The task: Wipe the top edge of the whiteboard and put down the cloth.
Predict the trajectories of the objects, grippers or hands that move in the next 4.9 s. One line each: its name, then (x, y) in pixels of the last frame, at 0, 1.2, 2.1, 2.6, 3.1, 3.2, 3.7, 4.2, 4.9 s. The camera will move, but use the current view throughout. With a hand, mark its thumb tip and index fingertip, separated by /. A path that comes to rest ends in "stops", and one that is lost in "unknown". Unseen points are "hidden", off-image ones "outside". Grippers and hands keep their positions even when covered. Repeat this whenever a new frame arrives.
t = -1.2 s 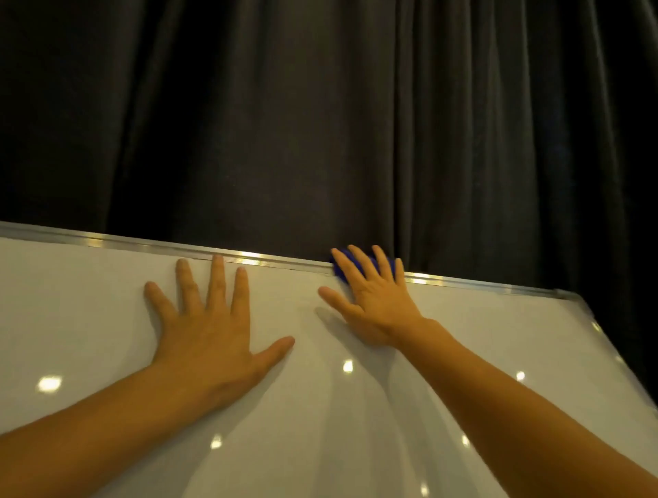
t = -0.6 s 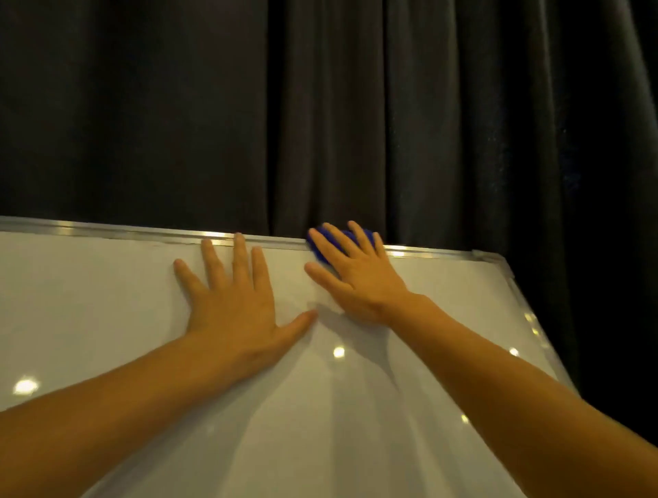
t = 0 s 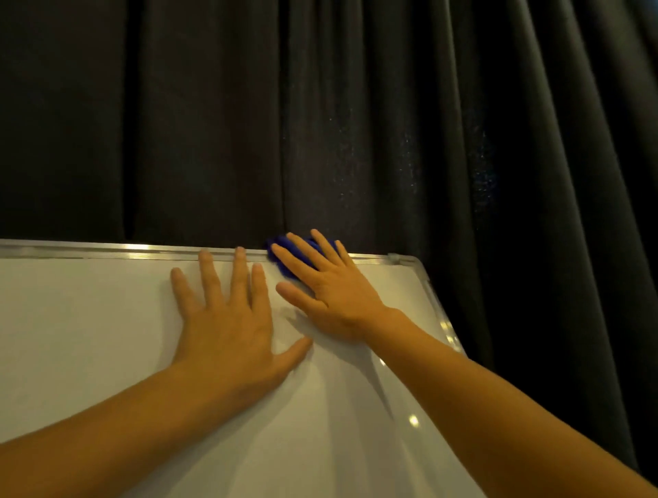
blue cloth: (301, 257) (421, 283) (496, 434) hidden hidden hidden hidden hidden hidden
left hand: (314, 333)/(254, 258) (363, 353)/(306, 275) outside/(444, 386) unknown
right hand: (279, 284)/(277, 243) (439, 315)/(434, 298) (523, 435)/(494, 396) unknown

